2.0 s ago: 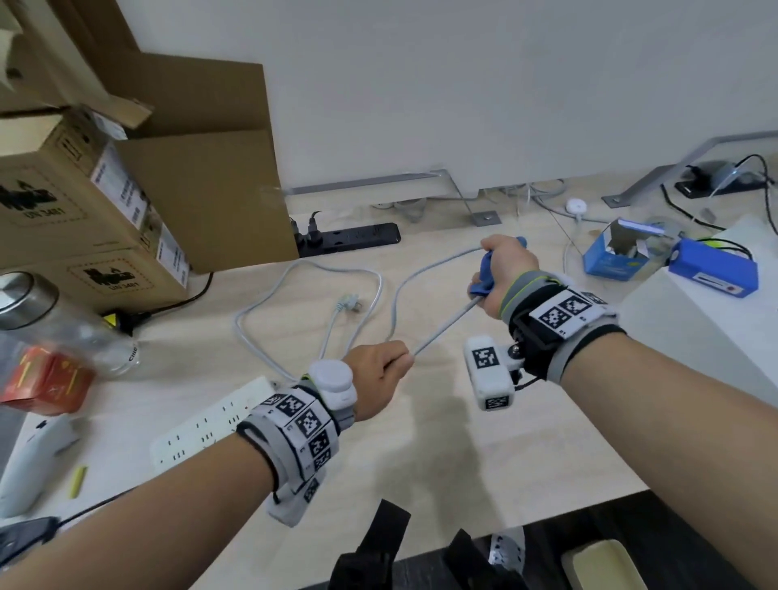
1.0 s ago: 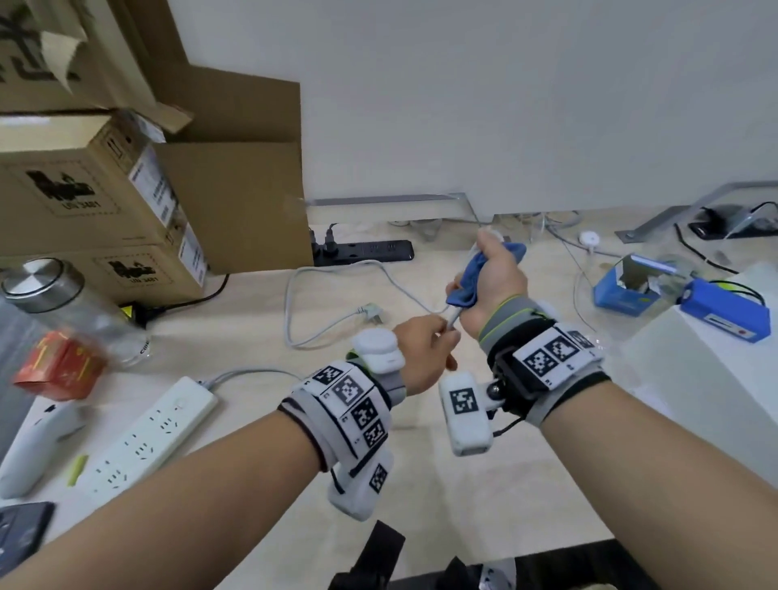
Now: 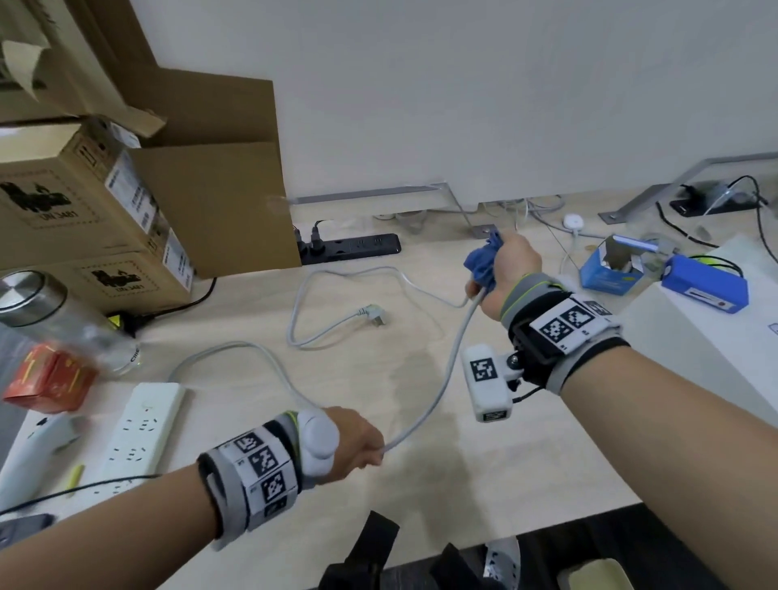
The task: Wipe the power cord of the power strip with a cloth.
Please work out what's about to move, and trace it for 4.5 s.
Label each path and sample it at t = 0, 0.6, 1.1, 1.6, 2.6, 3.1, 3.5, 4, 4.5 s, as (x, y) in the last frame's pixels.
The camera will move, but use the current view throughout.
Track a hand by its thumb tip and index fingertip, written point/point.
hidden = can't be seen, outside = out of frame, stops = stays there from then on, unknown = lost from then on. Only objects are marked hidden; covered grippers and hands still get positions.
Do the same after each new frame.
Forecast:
blue cloth: (483, 260) (447, 287) (464, 292) (480, 266) (453, 283) (469, 258) (457, 267) (445, 291) (456, 297)
white power strip: (131, 445) (142, 385) stops
grey power cord with plug: (452, 359) (434, 332) (443, 350) (439, 369) (406, 334) (390, 329) (416, 307) (414, 360) (395, 382)
left hand: (383, 455)/(377, 456) (431, 346)/(442, 373) (413, 395)/(394, 411) (328, 452)/(323, 452) (377, 344)/(362, 350) (342, 348)/(347, 328) (404, 326)/(412, 342) (404, 379)/(375, 386) (361, 417)/(327, 415)
right hand: (491, 236)/(487, 244) (456, 262)/(448, 275) (470, 271)/(464, 281) (490, 243)/(490, 253) (459, 270)/(450, 276) (478, 242)/(473, 256) (467, 242)/(459, 258) (448, 278)/(452, 283) (461, 285)/(458, 291)

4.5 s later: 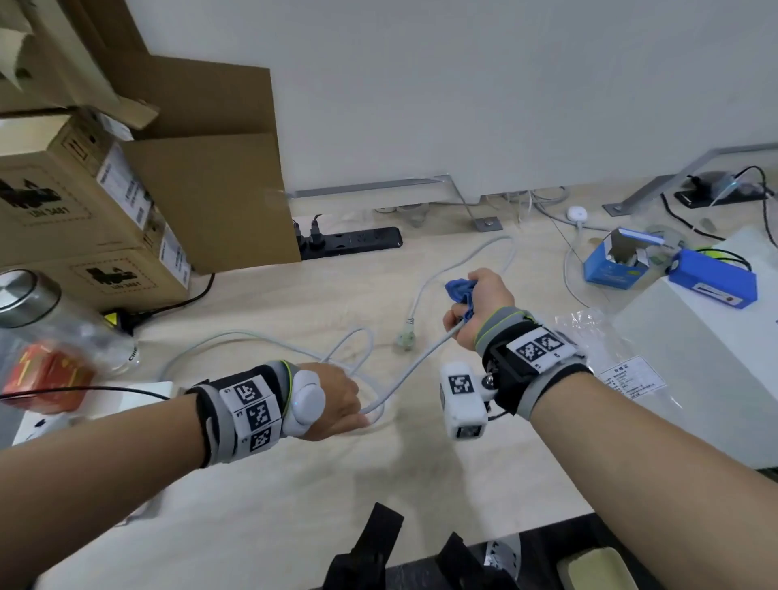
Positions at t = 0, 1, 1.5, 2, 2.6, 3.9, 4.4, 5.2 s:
blue cloth: (461, 294) (449, 309) (417, 298) (440, 299) (424, 309) (401, 329) (434, 350) (454, 314)
grey power cord with plug: (399, 382) (389, 418) (317, 334) (364, 393) (316, 326) (270, 335) (248, 330) (249, 329)
left hand: (365, 418)/(330, 415) (362, 450)/(345, 443) (382, 359)/(384, 365) (322, 398)/(324, 399) (389, 354)/(382, 365) (395, 333)/(401, 357) (364, 316)/(378, 336) (372, 309)/(389, 311)
right hand: (466, 282)/(462, 288) (451, 298)/(455, 298) (423, 280)/(423, 290) (448, 285)/(448, 294) (434, 297)/(433, 300) (401, 299)/(392, 323) (445, 326)/(421, 334) (468, 290)/(436, 287)

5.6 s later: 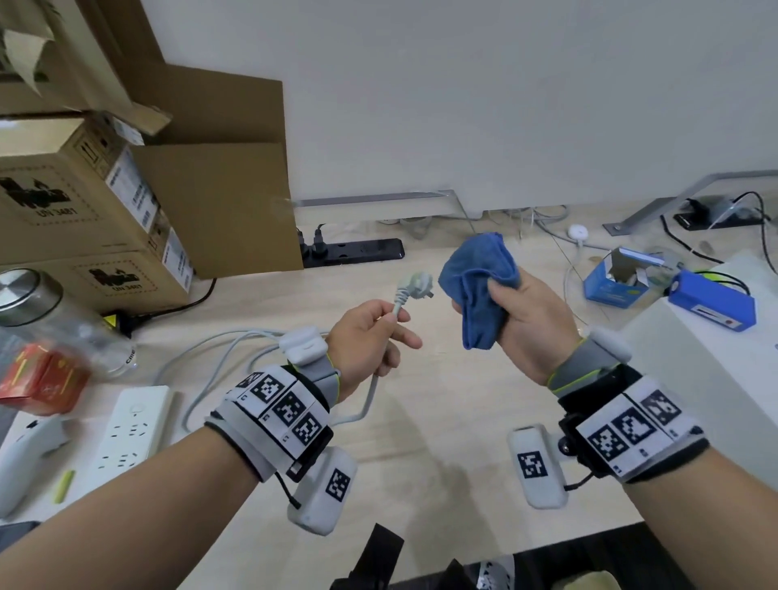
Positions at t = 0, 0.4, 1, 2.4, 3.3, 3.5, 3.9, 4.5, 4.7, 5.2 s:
blue cloth: (479, 285) (425, 313) (447, 309) (468, 293) (445, 288) (464, 253) (431, 264) (438, 262) (438, 259) (464, 265)
grey power cord with plug: (253, 336) (249, 335) (255, 335) (269, 338) (263, 336) (257, 332) stops
left hand: (390, 314)/(406, 321) (415, 310)/(412, 344) (435, 307)/(438, 335) (444, 338)/(433, 345) (438, 301)/(432, 333) (430, 286)/(435, 309) (424, 290)/(426, 297) (414, 287)/(409, 300) (427, 297)/(419, 305) (422, 284)/(405, 290)
right hand: (482, 282)/(467, 272) (440, 303)/(418, 283) (462, 275)/(442, 299) (485, 264)/(455, 280) (461, 261)/(442, 270) (488, 241)/(463, 242) (435, 248)/(419, 227) (450, 242)/(417, 249) (434, 250)/(424, 250) (497, 245)/(447, 243)

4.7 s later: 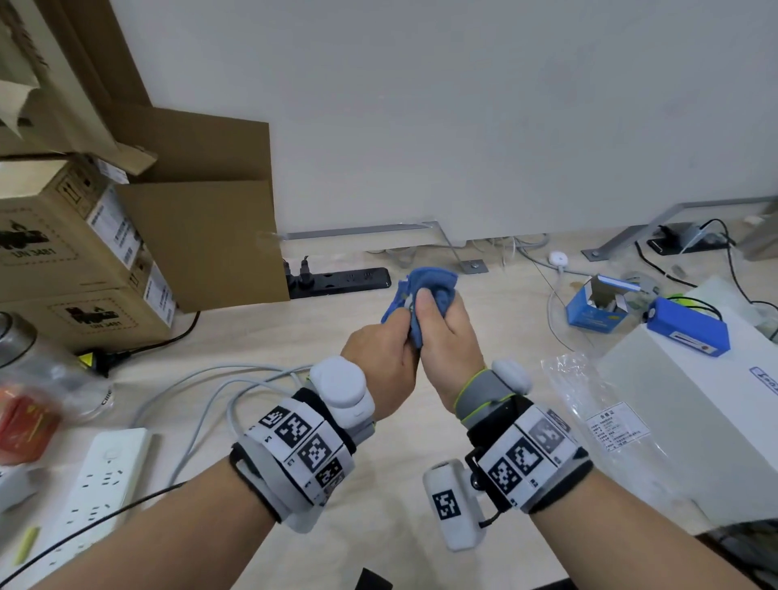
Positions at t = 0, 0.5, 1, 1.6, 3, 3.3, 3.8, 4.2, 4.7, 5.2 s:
blue cloth: (423, 297) (448, 300) (427, 296) (423, 289) (414, 302) (429, 280) (421, 278) (452, 265) (437, 276) (440, 286)
grey power cord with plug: (241, 380) (240, 379) (240, 382) (238, 381) (367, 413) (242, 387) (384, 412) (244, 388) (241, 391) (254, 382)
left hand: (413, 335)/(406, 344) (408, 323)/(391, 328) (415, 335)/(407, 333) (412, 329)/(408, 340) (396, 302)/(384, 326) (418, 297)/(406, 341) (400, 284)/(398, 322) (434, 319)/(424, 342) (410, 315)/(406, 316) (413, 326)/(408, 321)
right hand: (419, 290)/(409, 287) (480, 281)/(432, 279) (430, 284)/(402, 308) (418, 281)/(403, 288) (413, 311)/(401, 309) (432, 268)/(421, 297) (416, 272)/(404, 276) (471, 247)/(435, 255) (436, 262)/(417, 285) (416, 280)/(414, 289)

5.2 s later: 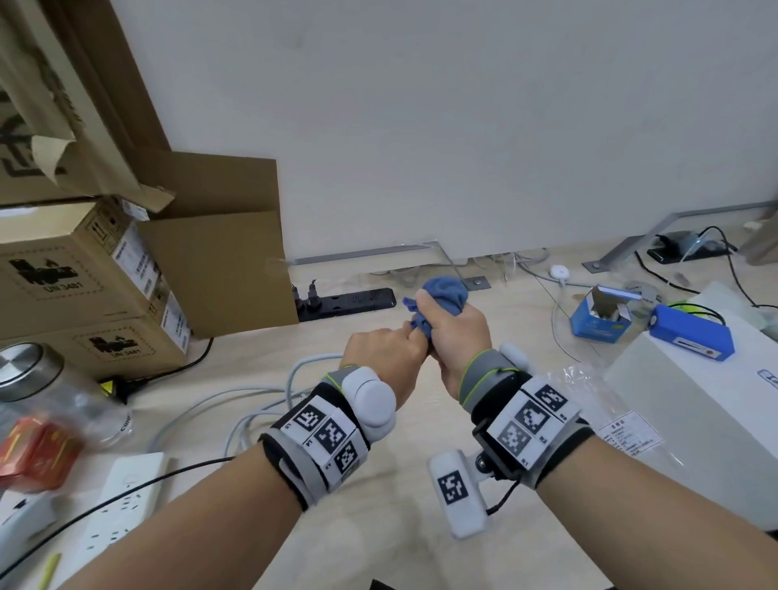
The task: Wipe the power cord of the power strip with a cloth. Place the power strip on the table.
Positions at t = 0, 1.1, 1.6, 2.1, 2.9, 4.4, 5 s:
blue cloth: (440, 300) (433, 307) (445, 319) (392, 325) (296, 459) (225, 493) (171, 515)
white power strip: (117, 512) (117, 512) (117, 512) (117, 512) (85, 513) (134, 525) (134, 525)
grey power cord with plug: (267, 399) (254, 399) (259, 402) (221, 413) (292, 412) stops
left hand: (416, 340)/(412, 336) (401, 327)/(401, 361) (412, 336)/(408, 370) (379, 352)/(376, 384) (162, 520)/(106, 495) (202, 481)/(223, 478) (134, 496)/(148, 491)
right hand: (417, 296)/(416, 304) (442, 286)/(414, 296) (445, 294)/(430, 319) (395, 315)/(386, 339) (301, 468)/(313, 464) (220, 431)/(207, 481) (211, 445)/(209, 474)

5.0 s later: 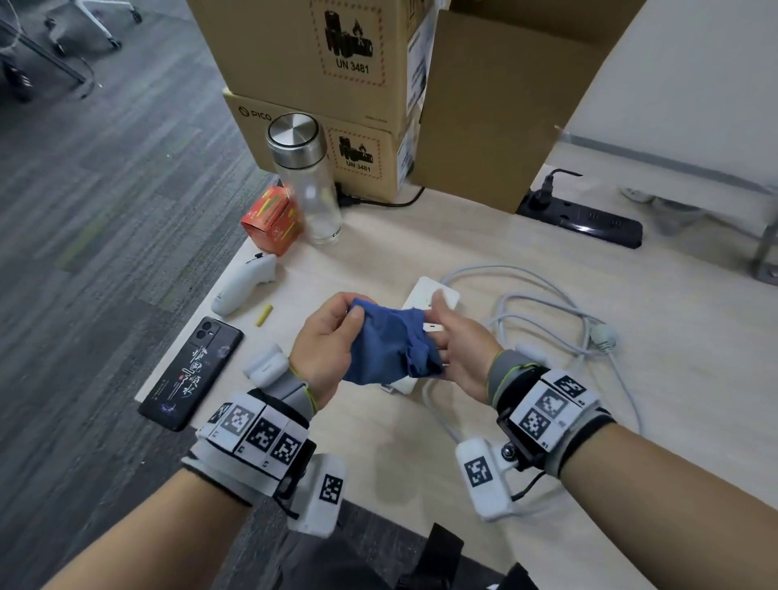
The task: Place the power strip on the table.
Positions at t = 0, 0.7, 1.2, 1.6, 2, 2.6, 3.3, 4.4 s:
blue cloth: (389, 344) (385, 337) (415, 330) (396, 326) (354, 334) (316, 295) (299, 296) (299, 296)
white power strip: (423, 315) (423, 315) (423, 315) (423, 315) (423, 315) (423, 315) (515, 323) outside
grey power cord with plug: (541, 322) (541, 322) (541, 322) (541, 322) (541, 322) (541, 322) (541, 322) (673, 449)
left hand: (361, 308)/(376, 312) (406, 297)/(424, 306) (352, 278)/(368, 292) (378, 331)/(377, 299) (340, 327)/(331, 328) (314, 269)/(318, 276) (440, 351)/(403, 310) (605, 359)/(636, 311)
right hand: (426, 298)/(408, 321) (383, 366)/(379, 293) (422, 300)/(409, 306) (419, 313)/(418, 305) (371, 328)/(376, 328) (382, 302)/(384, 300) (522, 327)/(524, 324) (718, 294)/(731, 288)

